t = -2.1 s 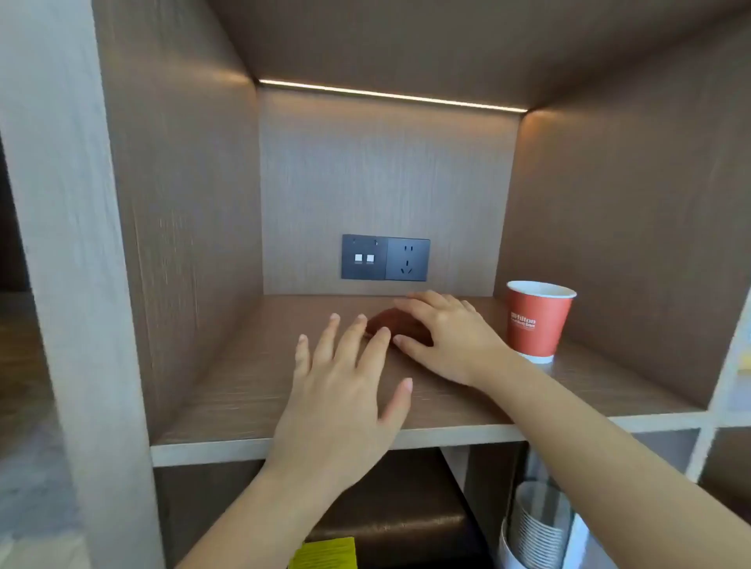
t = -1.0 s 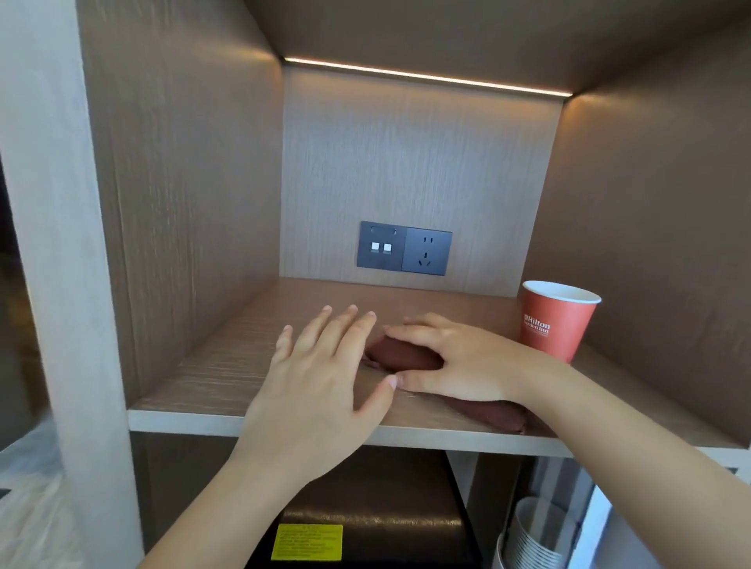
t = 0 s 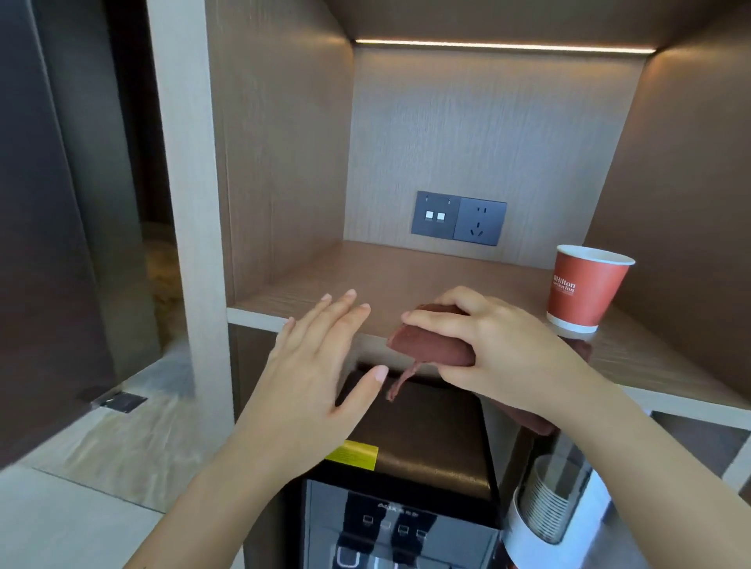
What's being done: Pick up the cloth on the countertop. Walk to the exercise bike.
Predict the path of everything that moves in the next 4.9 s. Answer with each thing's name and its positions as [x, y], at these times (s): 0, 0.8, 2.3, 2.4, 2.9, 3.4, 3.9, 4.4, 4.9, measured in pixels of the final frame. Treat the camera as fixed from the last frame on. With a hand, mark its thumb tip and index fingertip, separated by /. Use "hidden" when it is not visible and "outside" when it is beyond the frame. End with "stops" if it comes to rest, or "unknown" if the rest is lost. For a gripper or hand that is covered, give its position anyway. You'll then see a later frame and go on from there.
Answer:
dark reddish-brown cloth: [451, 348] outside hidden hidden hidden hidden hidden hidden hidden

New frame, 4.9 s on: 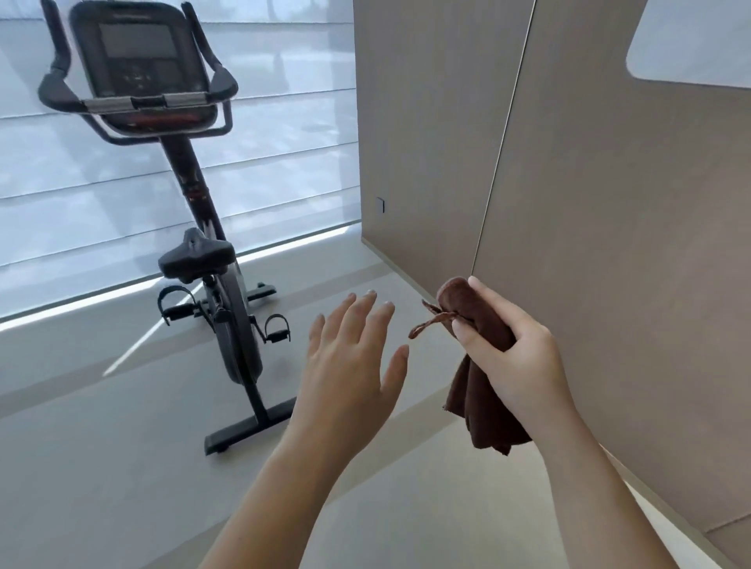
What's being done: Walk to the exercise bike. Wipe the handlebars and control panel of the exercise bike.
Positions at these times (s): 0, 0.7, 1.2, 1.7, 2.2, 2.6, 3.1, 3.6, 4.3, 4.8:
dark reddish-brown cloth: [476, 378] [379, 191] [339, 150] [321, 104] [271, 77] [241, 56] [205, 33] [203, 31] [212, 48] [204, 36]
left hand: [405, 344]/[391, 299] [347, 189]/[338, 175] [319, 157]/[313, 146] [299, 104]/[291, 95] [252, 55]/[246, 45] [214, 44]/[209, 33] [197, 33]/[185, 13] [196, 25]/[192, 14] stops
right hand: [454, 321]/[464, 275] [366, 175]/[367, 154] [330, 140]/[330, 126] [310, 93]/[308, 80] [260, 64]/[257, 50] [232, 44]/[233, 34] [194, 15]/[193, 5] [195, 13]/[192, 4] [203, 32]/[202, 23] [196, 17]/[193, 9]

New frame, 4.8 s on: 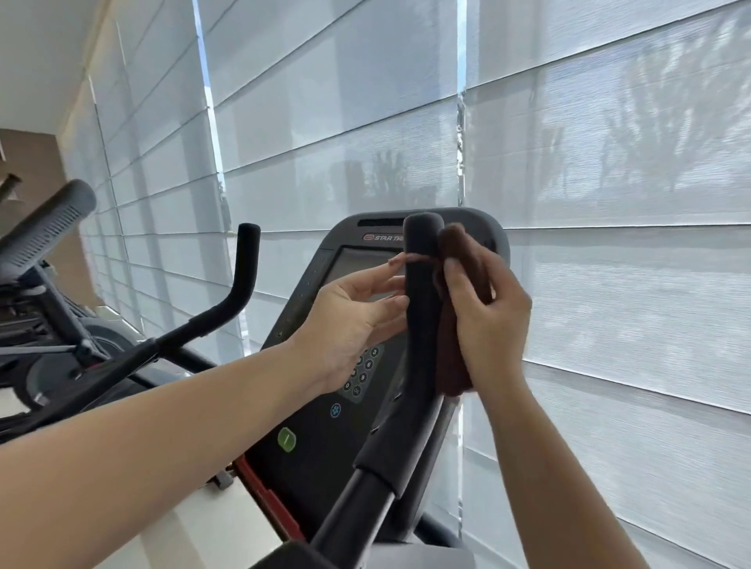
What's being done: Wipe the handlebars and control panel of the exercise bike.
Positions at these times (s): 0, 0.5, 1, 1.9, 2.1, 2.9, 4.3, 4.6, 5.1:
dark reddish-brown cloth: [449, 323] [429, 288] [402, 297] [398, 278] [394, 319] [390, 257] [382, 296] [381, 257] [378, 333]
left hand: [410, 301]/[420, 256] [350, 380]/[369, 331] [326, 402]/[355, 354] [375, 417]/[392, 372] [375, 417]/[394, 374] [359, 415]/[380, 379] [332, 377]/[343, 342] [333, 399]/[348, 360] [321, 385]/[338, 347]
right hand: [445, 260]/[450, 235] [399, 284]/[412, 240] [382, 327]/[384, 285] [380, 308]/[381, 271] [375, 345]/[374, 305] [372, 286]/[377, 253] [368, 324]/[378, 304] [368, 280]/[382, 262] [355, 359]/[382, 343]

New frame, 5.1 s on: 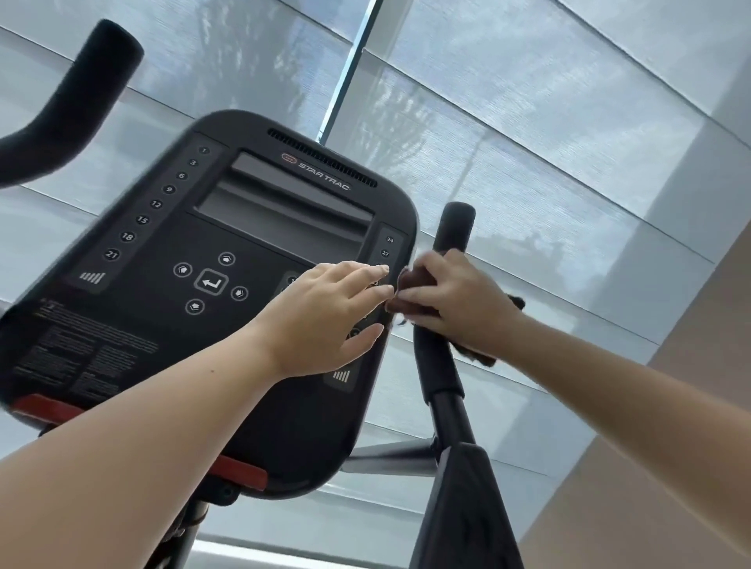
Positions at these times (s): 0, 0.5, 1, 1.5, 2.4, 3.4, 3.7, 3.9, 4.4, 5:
dark reddish-brown cloth: [419, 287] [485, 404] [509, 462] [498, 470] [535, 482] outside outside outside outside outside
left hand: [375, 327]/[380, 292] [425, 352]/[425, 313] [458, 341]/[454, 310] [561, 493]/[511, 433] outside/[521, 480] outside outside outside outside outside
right hand: [397, 306]/[402, 294] [452, 373]/[445, 346] [477, 419]/[480, 395] [477, 414]/[473, 382] [519, 420]/[535, 396] outside/[466, 543] outside [478, 488]/[459, 443] outside/[426, 539] outside/[457, 531]

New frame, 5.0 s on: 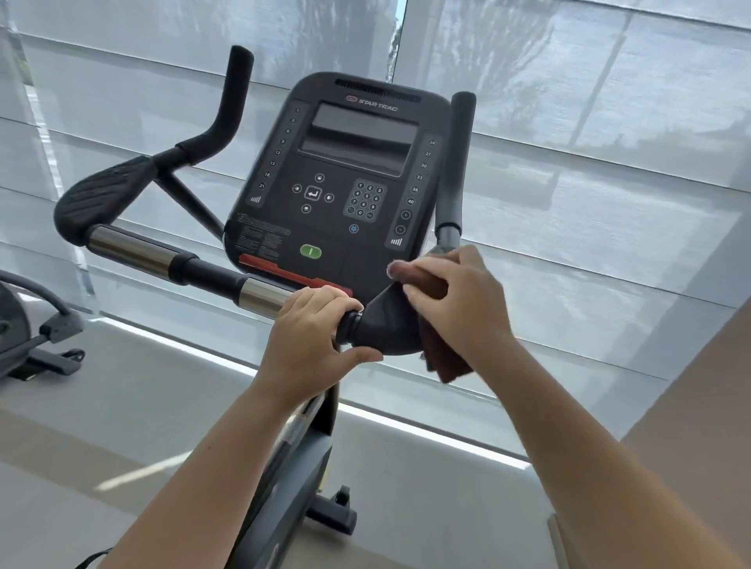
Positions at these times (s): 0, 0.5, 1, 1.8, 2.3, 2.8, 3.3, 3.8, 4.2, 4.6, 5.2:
dark reddish-brown cloth: [433, 325] [477, 276] [457, 268] [463, 316] [466, 301] [463, 273] [463, 317] [429, 352] [366, 366] [352, 311] [316, 306]
left hand: [380, 356]/[355, 315] [383, 355]/[359, 313] [392, 349]/[360, 312] [396, 347]/[361, 312] [395, 352]/[373, 310] [404, 348]/[371, 309] [392, 352]/[364, 312] [364, 350]/[356, 306] [334, 328]/[353, 292] [253, 320]/[258, 278] [250, 312]/[251, 276]
right hand: [407, 279]/[407, 255] [465, 241]/[456, 214] [427, 252]/[425, 231] [446, 284]/[450, 264] [464, 264]/[466, 248] [460, 238]/[462, 223] [466, 284]/[484, 267] [426, 322]/[447, 314] [357, 334]/[379, 321] [298, 283]/[296, 249] [302, 303]/[324, 278]

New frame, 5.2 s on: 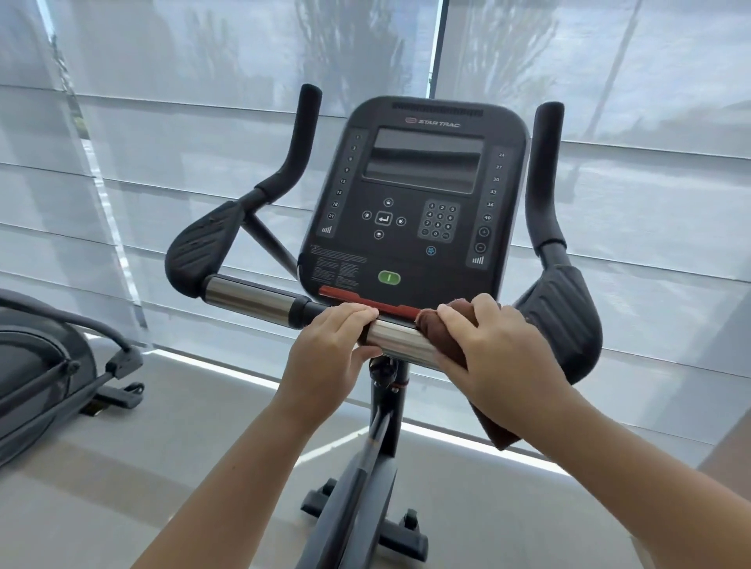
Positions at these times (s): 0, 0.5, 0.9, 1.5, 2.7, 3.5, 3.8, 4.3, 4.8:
dark reddish-brown cloth: [449, 344] [418, 351] [402, 352] [373, 343] [270, 316] [233, 307] [224, 301] [240, 301] [265, 304]
left hand: [372, 352]/[370, 315] [375, 353]/[373, 315] [374, 348]/[372, 315] [287, 346]/[285, 305] [204, 328]/[205, 283] [185, 314]/[202, 280] [179, 314]/[198, 279] stops
right hand: [437, 342]/[450, 312] [385, 365]/[383, 297] [379, 384]/[378, 292] [349, 366]/[354, 292] [244, 332]/[261, 277] [206, 339]/[213, 265] [204, 328]/[194, 257] [226, 324]/[207, 265] [245, 307]/[232, 278]

